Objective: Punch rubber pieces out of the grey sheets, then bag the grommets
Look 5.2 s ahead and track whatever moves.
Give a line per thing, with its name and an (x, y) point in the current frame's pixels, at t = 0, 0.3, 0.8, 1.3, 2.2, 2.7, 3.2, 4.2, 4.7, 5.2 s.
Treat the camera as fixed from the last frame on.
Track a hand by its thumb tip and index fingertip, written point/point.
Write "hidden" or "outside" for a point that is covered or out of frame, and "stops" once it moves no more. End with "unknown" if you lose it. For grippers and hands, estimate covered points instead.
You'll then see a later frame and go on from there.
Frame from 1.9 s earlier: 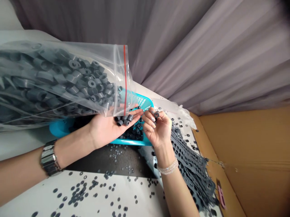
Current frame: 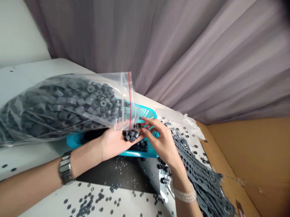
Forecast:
grey rubber grommet: (139, 126) (139, 128) (148, 121) hidden hidden hidden hidden hidden hidden hidden
grey rubber grommet: hidden hidden hidden hidden (143, 128) (151, 125) (155, 124) hidden hidden hidden
right hand: (145, 127)/(140, 119) (144, 128)/(140, 125) (155, 123)/(153, 121) (142, 134)/(136, 128) (151, 128)/(148, 127) (153, 125)/(150, 123) (157, 125)/(154, 122) (142, 133)/(137, 126) (141, 131)/(139, 129) (169, 131)/(169, 126)

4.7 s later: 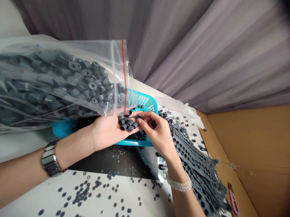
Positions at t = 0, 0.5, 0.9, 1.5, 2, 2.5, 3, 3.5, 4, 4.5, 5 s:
grey rubber grommet: hidden hidden (131, 114) (134, 118) (155, 114) (158, 124) hidden hidden hidden hidden hidden
grey rubber grommet: hidden hidden hidden hidden hidden hidden (135, 122) (137, 120) (136, 120) (151, 111) hidden
left hand: (130, 109)/(136, 105) (129, 109)/(138, 110) (130, 111)/(137, 107) (132, 116)/(139, 114) (132, 115)/(140, 115) (132, 114)/(139, 113) (129, 111)/(136, 106) (129, 111)/(137, 106) (130, 110)/(137, 106) (129, 109)/(140, 110) (128, 109)/(137, 106)
right hand: (139, 119)/(137, 118) (169, 119)/(170, 114) (143, 120)/(138, 112) (139, 118)/(138, 119) (157, 114)/(157, 116) (161, 114)/(159, 116) (137, 122)/(136, 124) (146, 118)/(145, 115) (136, 122)/(136, 119) (155, 108)/(159, 122) (139, 118)/(138, 119)

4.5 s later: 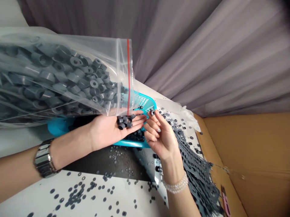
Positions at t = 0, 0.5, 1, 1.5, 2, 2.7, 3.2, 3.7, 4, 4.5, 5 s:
grey rubber grommet: hidden hidden hidden hidden hidden (135, 120) (137, 118) (136, 119) (136, 118) (145, 115) (154, 115)
right hand: (156, 110)/(158, 123) (139, 119)/(138, 120) (139, 123)/(137, 119) (142, 123)/(141, 116) (165, 120)/(166, 114) (143, 120)/(139, 117) (141, 122)/(137, 117) (144, 124)/(140, 114) (141, 124)/(138, 117) (147, 116)/(144, 120) (159, 115)/(156, 122)

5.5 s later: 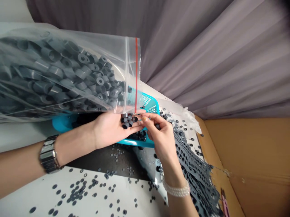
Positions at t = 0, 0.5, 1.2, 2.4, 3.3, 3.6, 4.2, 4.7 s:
grey rubber grommet: (135, 119) (137, 118) (142, 116) (159, 125) hidden hidden hidden hidden
grey rubber grommet: hidden hidden hidden hidden (141, 115) (142, 117) (167, 111) (165, 126)
right hand: (145, 117)/(142, 118) (151, 120)/(145, 116) (150, 120)/(145, 116) (159, 113)/(155, 118) (145, 120)/(144, 112) (145, 119)/(143, 115) (169, 111)/(169, 121) (169, 113)/(167, 120)

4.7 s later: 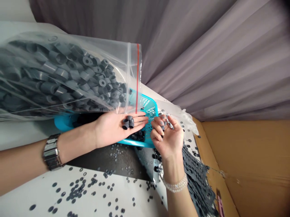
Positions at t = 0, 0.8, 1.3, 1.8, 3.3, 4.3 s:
grey rubber grommet: hidden (138, 122) (141, 120) (142, 119) (145, 117) (167, 125)
right hand: (168, 115)/(165, 121) (142, 121)/(139, 123) (146, 120)/(143, 114) (146, 122)/(142, 117) (147, 121)/(145, 117) (174, 114)/(167, 120)

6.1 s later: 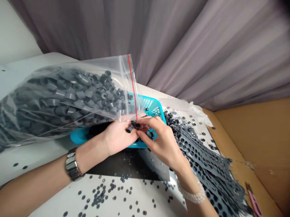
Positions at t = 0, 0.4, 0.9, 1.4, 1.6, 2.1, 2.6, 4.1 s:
grey rubber grommet: (137, 126) (145, 123) (159, 116) hidden hidden hidden hidden hidden
grey rubber grommet: hidden hidden hidden (135, 123) (137, 124) (140, 124) (154, 117) hidden
grey rubber grommet: hidden hidden hidden hidden hidden (135, 129) (133, 127) (140, 124)
right hand: (140, 131)/(136, 124) (148, 123)/(148, 125) (163, 118)/(162, 116) (146, 124)/(146, 118) (143, 126)/(138, 123) (145, 126)/(143, 121) (157, 118)/(162, 127) (142, 127)/(143, 125)

